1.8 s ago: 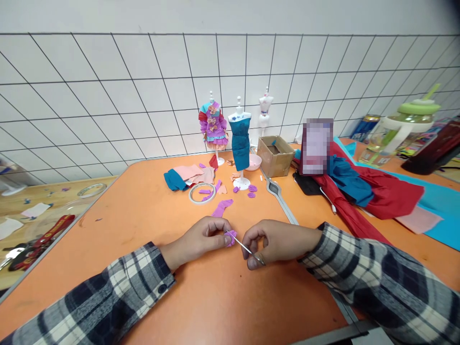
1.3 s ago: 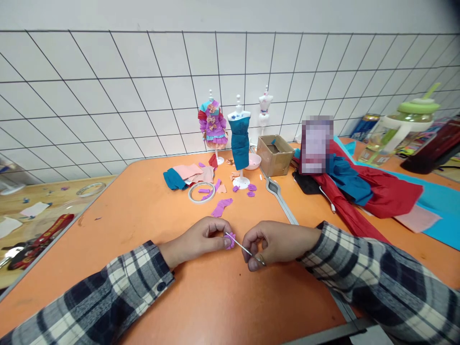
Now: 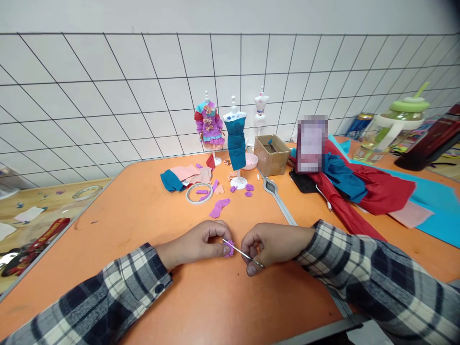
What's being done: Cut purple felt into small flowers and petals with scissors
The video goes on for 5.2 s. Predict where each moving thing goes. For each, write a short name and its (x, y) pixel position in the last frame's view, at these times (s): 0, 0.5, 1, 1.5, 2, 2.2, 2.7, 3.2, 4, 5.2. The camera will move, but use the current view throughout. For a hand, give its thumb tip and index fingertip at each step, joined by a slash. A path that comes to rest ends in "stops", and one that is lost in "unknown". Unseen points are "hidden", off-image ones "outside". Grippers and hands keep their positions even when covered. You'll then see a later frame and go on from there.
small purple felt flower piece: (229, 248) (230, 248) (229, 249) (230, 249) (229, 250) (229, 251) (228, 251) (229, 251) (230, 254) (229, 258)
left hand: (237, 253)/(228, 255) (237, 254)/(228, 255) (237, 255)/(227, 255) (237, 255)/(227, 256) (236, 256)/(227, 256) (236, 257)/(227, 257) (237, 256)/(225, 257) (235, 255)/(227, 257) (236, 261)/(226, 260) (236, 264)/(228, 263)

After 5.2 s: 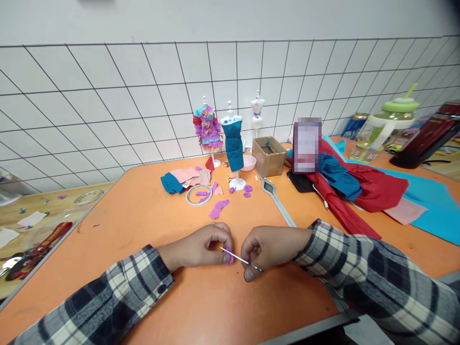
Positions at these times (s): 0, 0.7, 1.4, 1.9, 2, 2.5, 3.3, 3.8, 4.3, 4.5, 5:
small metal scissors: (243, 261) (247, 257) (246, 258) (245, 259) (244, 259) (244, 260) (244, 260) (271, 232) (283, 232) (239, 216) (218, 200)
small purple felt flower piece: (229, 257) (228, 252) (230, 251) (231, 253) (231, 252) (231, 254) (230, 255) (230, 249) (198, 212) (191, 205) (194, 207)
purple felt strip: (219, 209) (219, 209) (219, 209) (219, 209) (219, 209) (219, 209) (219, 209) (219, 209) (265, 224) (225, 214) (207, 197)
left hand: (236, 262)/(228, 262) (236, 257)/(225, 258) (236, 259)/(227, 259) (238, 260)/(229, 260) (238, 260)/(229, 261) (239, 261)/(229, 262) (237, 262)/(227, 262) (238, 256)/(226, 254) (204, 216)/(200, 218) (196, 208)/(192, 212) (199, 205)/(195, 209)
right hand: (245, 287)/(249, 276) (250, 284)/(251, 272) (249, 287)/(251, 273) (244, 283)/(252, 274) (244, 283)/(253, 274) (246, 285)/(252, 275) (246, 287)/(252, 274) (274, 250)/(265, 243) (279, 244)/(273, 230) (235, 226)/(235, 216) (212, 208)/(216, 201)

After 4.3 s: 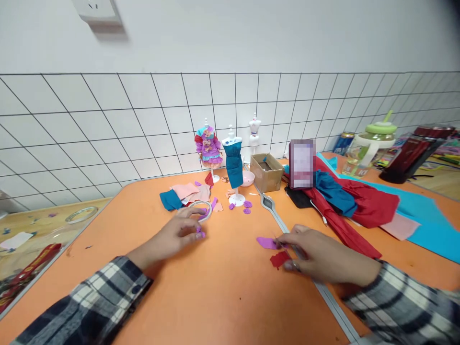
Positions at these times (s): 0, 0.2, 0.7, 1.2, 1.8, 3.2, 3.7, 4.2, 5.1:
small metal scissors: (286, 251) (241, 234) (219, 217) (239, 215) (243, 256) (249, 276) (248, 271) (236, 238) (242, 232)
small purple felt flower piece: (200, 231) (192, 223) (195, 225) (203, 232) (227, 260) (229, 275) (227, 273) (229, 256) (230, 242)
purple felt strip: (267, 242) (227, 232) (208, 214) (220, 213) stops
left hand: (205, 235)/(201, 237) (197, 226)/(192, 229) (200, 223)/(196, 227) (207, 233)/(204, 238) (233, 266)/(224, 267) (235, 284)/(223, 284) (234, 283)/(224, 284) (235, 260)/(231, 264) (234, 254)/(235, 252)
right hand: (283, 265)/(276, 248) (238, 245)/(236, 234) (213, 226)/(217, 218) (228, 226)/(230, 223) (249, 282)/(252, 267) (257, 302)/(253, 287) (254, 295)/(253, 282) (232, 261)/(233, 251) (231, 247)/(237, 236)

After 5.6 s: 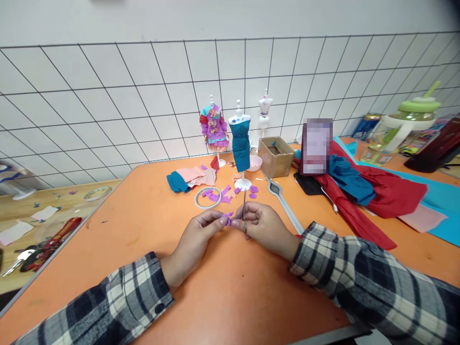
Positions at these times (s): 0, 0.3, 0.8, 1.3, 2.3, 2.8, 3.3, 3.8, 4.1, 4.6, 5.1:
small metal scissors: (244, 215) (239, 239) (239, 244) (237, 242) (237, 244) (236, 247) (239, 247) (239, 240) stops
small purple felt flower piece: (228, 218) (220, 218) (228, 227) (225, 228) (226, 227) (228, 235) (226, 232) (224, 222) stops
left hand: (227, 219)/(228, 221) (222, 218)/(221, 219) (229, 227)/(228, 230) (226, 227)/(222, 232) (226, 227)/(222, 231) (228, 234)/(222, 238) (225, 230)/(220, 235) (224, 222)/(223, 224) (228, 225)/(225, 228) stops
right hand: (231, 224)/(239, 221) (232, 258)/(241, 254) (230, 263)/(237, 259) (228, 264)/(238, 262) (229, 269)/(231, 260) (230, 273)/(230, 266) (236, 273)/(232, 266) (232, 257)/(234, 261) (229, 259)/(235, 258) (228, 257)/(234, 255) (229, 262)/(234, 260)

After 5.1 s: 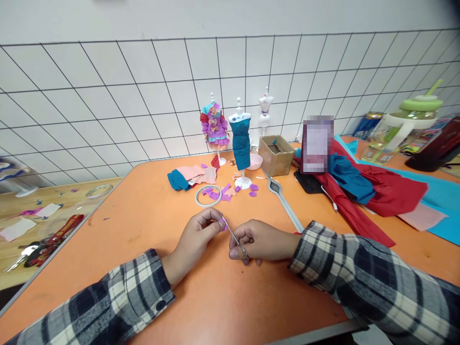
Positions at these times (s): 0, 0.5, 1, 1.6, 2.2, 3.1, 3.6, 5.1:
small metal scissors: (236, 239) (236, 242) (238, 243) (236, 241) (238, 242) (245, 220) (236, 234) (236, 234)
small purple felt flower piece: (223, 223) (224, 229) (225, 228) (222, 230) (218, 220) (224, 216) (231, 222) (233, 222)
left hand: (225, 224)/(221, 227) (226, 227)/(220, 232) (227, 228)/(220, 233) (225, 229)/(218, 234) (219, 219)/(215, 222) (225, 215)/(225, 216) (233, 224)/(232, 225) (232, 221)/(232, 224)
right hand: (228, 259)/(233, 257) (230, 262)/(231, 263) (234, 261)/(230, 264) (231, 262)/(232, 262) (234, 263)/(234, 267) (245, 238)/(243, 215) (233, 229)/(236, 228) (230, 225)/(235, 225)

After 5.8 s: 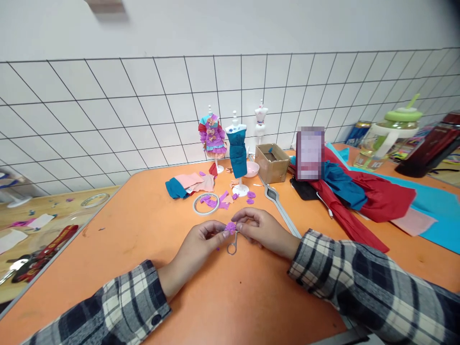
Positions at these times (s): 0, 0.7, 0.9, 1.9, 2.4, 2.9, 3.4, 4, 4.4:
small metal scissors: (235, 242) (235, 242) (235, 242) (227, 239) (235, 236) (236, 248) (215, 199) hidden hidden
small purple felt flower piece: (231, 228) (232, 229) (267, 165) hidden hidden hidden hidden hidden hidden
white tape roll: (206, 203) (206, 203) (206, 203) (205, 204) (192, 192) (184, 190) (190, 192) (207, 206) (210, 205)
left hand: (233, 233)/(231, 235) (232, 237)/(235, 233) (227, 264)/(234, 256) (205, 215)/(205, 211) (187, 196)/(189, 200) (182, 194)/(185, 197) (187, 197)/(188, 198) (208, 227)/(215, 215) (208, 229)/(218, 222)
right hand: (235, 227)/(234, 223) (240, 224)/(234, 227) (275, 168)/(261, 165) (240, 248)/(232, 241) (245, 241)/(238, 244) (237, 249)/(240, 243) (222, 201)/(217, 194) (215, 213)/(209, 188) (230, 206)/(227, 200)

